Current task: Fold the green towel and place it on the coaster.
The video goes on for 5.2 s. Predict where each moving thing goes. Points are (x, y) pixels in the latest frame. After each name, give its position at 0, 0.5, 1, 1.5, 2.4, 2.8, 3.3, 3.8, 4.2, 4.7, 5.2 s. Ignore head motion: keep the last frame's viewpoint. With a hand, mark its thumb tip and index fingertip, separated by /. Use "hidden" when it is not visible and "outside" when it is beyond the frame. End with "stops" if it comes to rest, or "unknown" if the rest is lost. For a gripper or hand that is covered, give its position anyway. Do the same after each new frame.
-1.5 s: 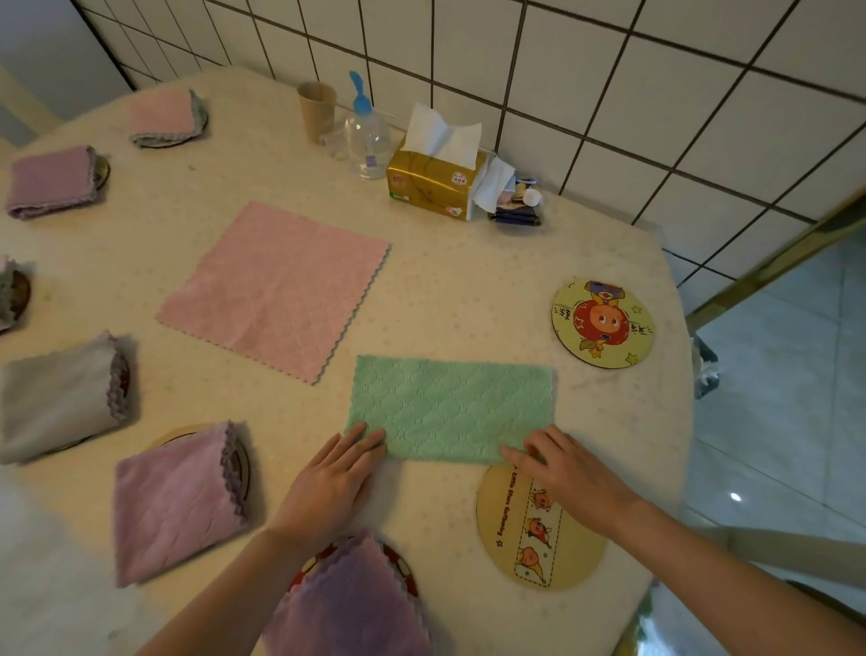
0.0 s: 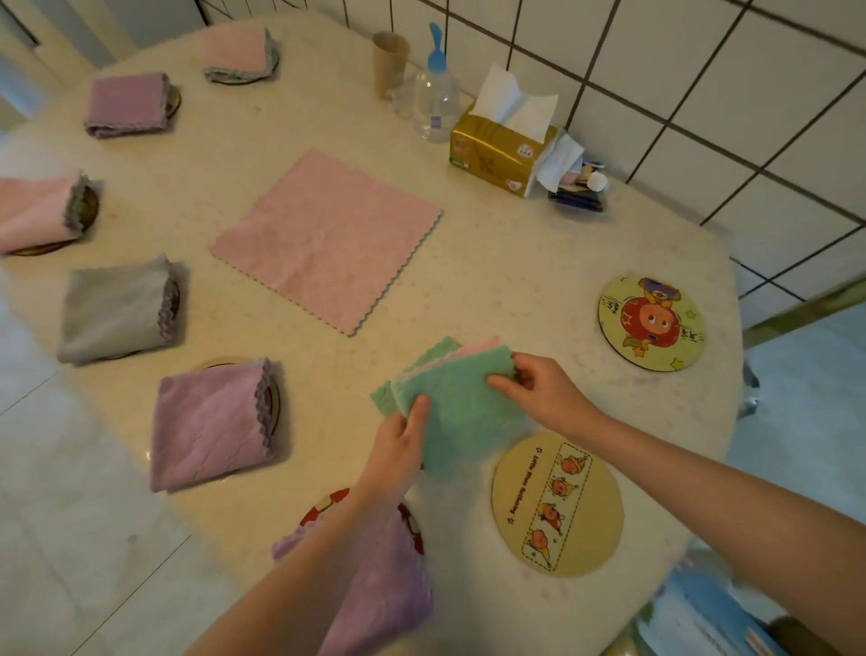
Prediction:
green towel with pink reverse: (457, 403) (443, 399) (441, 403) (448, 398) (514, 445) (573, 520) (577, 524) (567, 520) (555, 500) stops
two-sided pink and green towel: (329, 239) (329, 239) (329, 239) (329, 239) (329, 239) (329, 239) (329, 239) (329, 239) (329, 239) (323, 232) (329, 214)
left hand: (428, 393)/(443, 410) (413, 405)/(419, 403) (426, 441)/(427, 388) (427, 437)/(426, 388) (473, 439)/(474, 432) (517, 513)/(515, 508) (517, 481)/(519, 465) (497, 464)/(493, 444) (366, 364)/(384, 350) (256, 307)/(286, 285) (247, 265)/(271, 238)
right hand: (487, 379)/(486, 379) (457, 352)/(475, 368) (438, 366)/(466, 341) (466, 404)/(516, 375) (552, 430)/(559, 413) (606, 508)/(620, 489) (613, 539)/(637, 526) (607, 555)/(638, 538) (474, 394)/(477, 369) (349, 342)/(341, 320) (355, 269)/(344, 256)

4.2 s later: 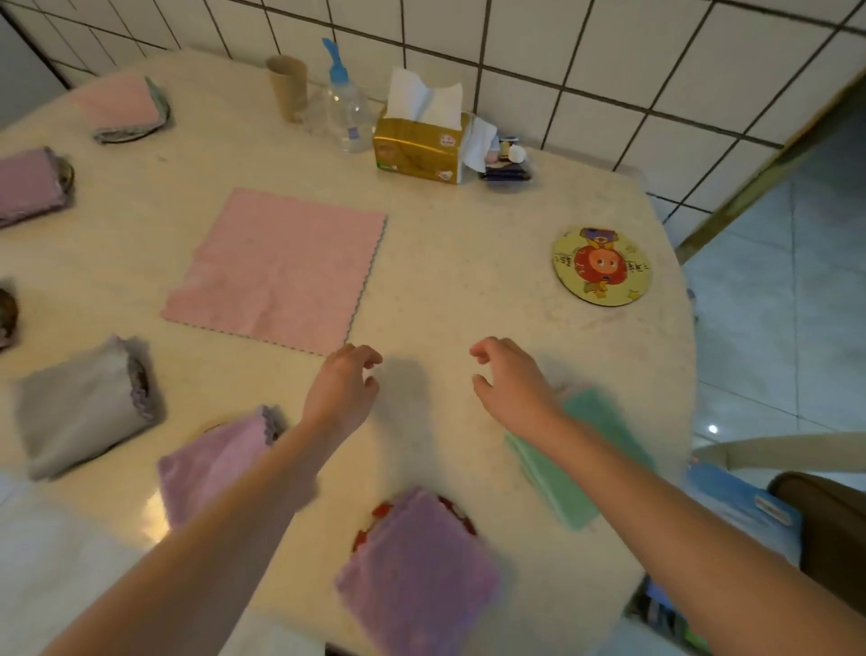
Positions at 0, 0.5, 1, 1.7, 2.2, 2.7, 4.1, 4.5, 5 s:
two-sided pink and green towel: (280, 269) (277, 266) (278, 246) (397, 313) (402, 372) (405, 351) (404, 344) (403, 343) (394, 391)
left hand: (366, 379)/(378, 360) (234, 358)/(257, 329) (210, 320)/(226, 286) (297, 363)/(321, 341) (284, 429)/(308, 419) (325, 322)/(324, 327) (327, 406)/(342, 373) (331, 407)/(337, 360) (422, 467)/(430, 420)
right hand: (478, 374)/(473, 350) (340, 364)/(326, 346) (327, 292)/(313, 282) (497, 364)/(474, 341) (499, 432)/(501, 430) (498, 327)/(496, 324) (506, 428)/(467, 394) (513, 406)/(470, 385) (441, 469)/(432, 468)

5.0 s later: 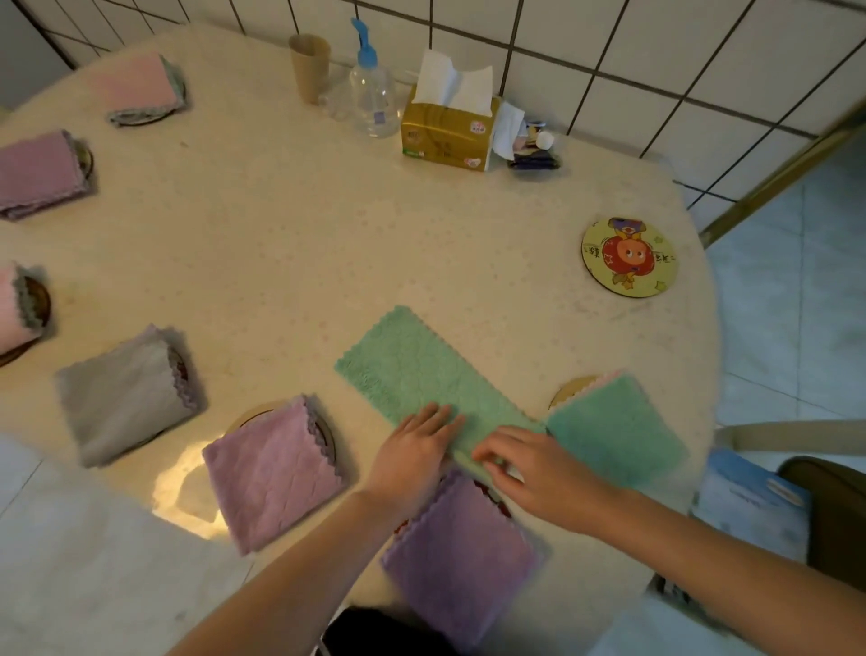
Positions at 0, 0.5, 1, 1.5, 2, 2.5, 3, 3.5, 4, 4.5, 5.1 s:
two-sided pink and green towel: (433, 385) (433, 407) (394, 373) (395, 375) (395, 373) (396, 378) (465, 352) (635, 262) (627, 260) (635, 259) (635, 258)
left hand: (460, 458)/(465, 412) (437, 472)/(443, 439) (374, 389)/(384, 400) (377, 398)/(381, 400) (406, 434)/(380, 374) (356, 378)/(336, 355) (436, 371)/(423, 360) (601, 246)/(594, 235) (580, 243)/(572, 235) (613, 366)/(595, 360) (603, 416)/(578, 392)
right hand: (486, 462)/(476, 460) (521, 403)/(454, 395) (430, 350)/(444, 360) (429, 350)/(445, 357) (421, 388)/(452, 354) (426, 363)/(441, 367) (518, 340)/(523, 332) (686, 267)/(680, 263) (669, 261)/(678, 262) (671, 284)/(660, 288) (661, 272)/(659, 275)

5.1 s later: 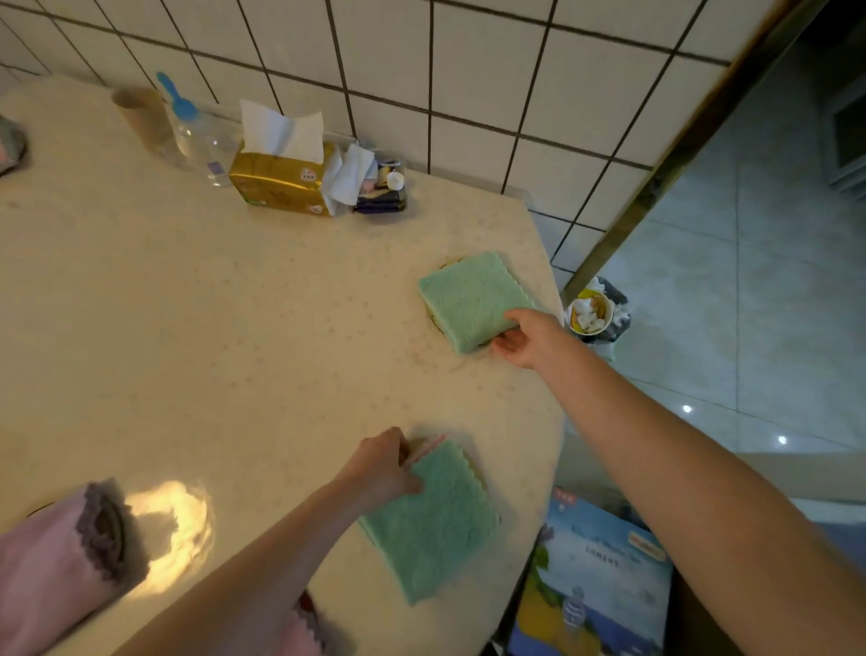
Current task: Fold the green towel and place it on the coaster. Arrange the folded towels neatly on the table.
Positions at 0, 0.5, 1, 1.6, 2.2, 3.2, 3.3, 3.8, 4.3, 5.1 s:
green towel with pink reverse: (429, 518) (430, 515) (426, 511) (436, 501) stops
two-sided pink and green towel: (478, 300) (468, 294) (477, 296) (492, 289) stops
folded purple towel: (298, 633) (298, 633) (298, 633) (298, 633) (273, 646) (254, 645) (256, 644) (263, 647) (263, 625) (263, 625)
folded purple towel: (57, 568) (57, 568) (57, 568) (57, 568) (70, 557) (56, 565) (61, 563) (48, 565) (39, 568) (39, 568)
left hand: (422, 482)/(405, 454) (417, 500)/(412, 481) (406, 490)/(396, 484) (292, 509)/(285, 494) (7, 628)/outside (4, 586)/(29, 548) (4, 582)/(31, 542) (9, 565)/(9, 545) outside outside
right hand: (499, 316)/(506, 316) (491, 300)/(487, 287) (503, 305)/(503, 292) (448, 356)/(454, 327) (265, 614)/(287, 591) outside/(264, 633) outside/(267, 631) outside/(305, 642) (172, 635)/(177, 597) outside

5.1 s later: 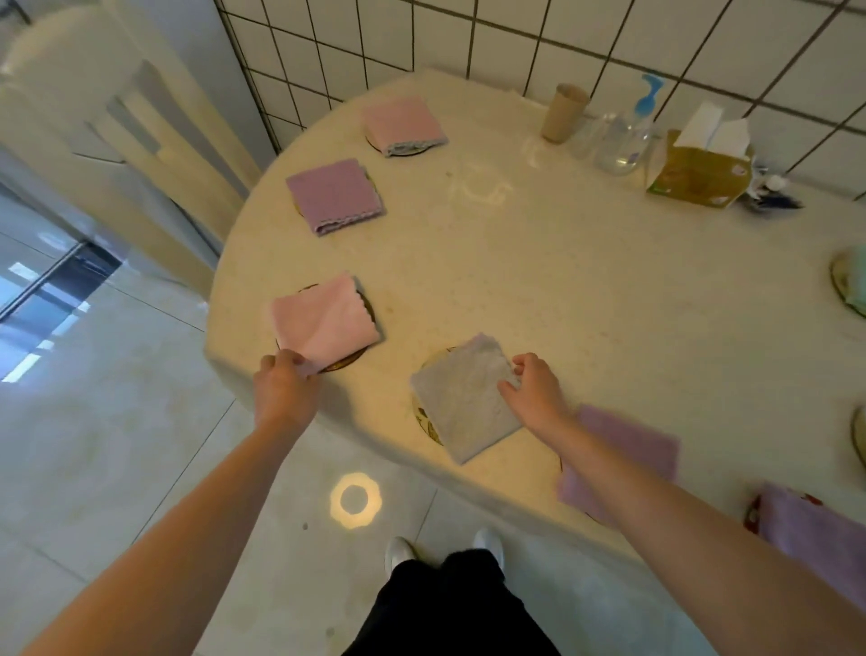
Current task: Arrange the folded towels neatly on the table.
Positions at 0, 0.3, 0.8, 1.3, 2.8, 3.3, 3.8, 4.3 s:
folded grey towel: (470, 396) (472, 403) (473, 401) (473, 400) (512, 444) stops
folded pink towel: (325, 323) (324, 323) (327, 314) (340, 328) (341, 349) stops
left hand: (311, 372)/(298, 360) (303, 344)/(288, 350) (308, 316)/(309, 311) (309, 320)/(316, 310) (302, 205)/(299, 206) (314, 195)/(307, 198) (324, 185)/(310, 177) (323, 173)/(327, 169)
right hand: (502, 382)/(515, 365) (490, 368)/(506, 371) (473, 365)/(472, 362) (479, 401)/(486, 381) (424, 193)/(438, 183) (411, 141)/(413, 138) (402, 120)/(409, 121) (414, 127)/(415, 124)

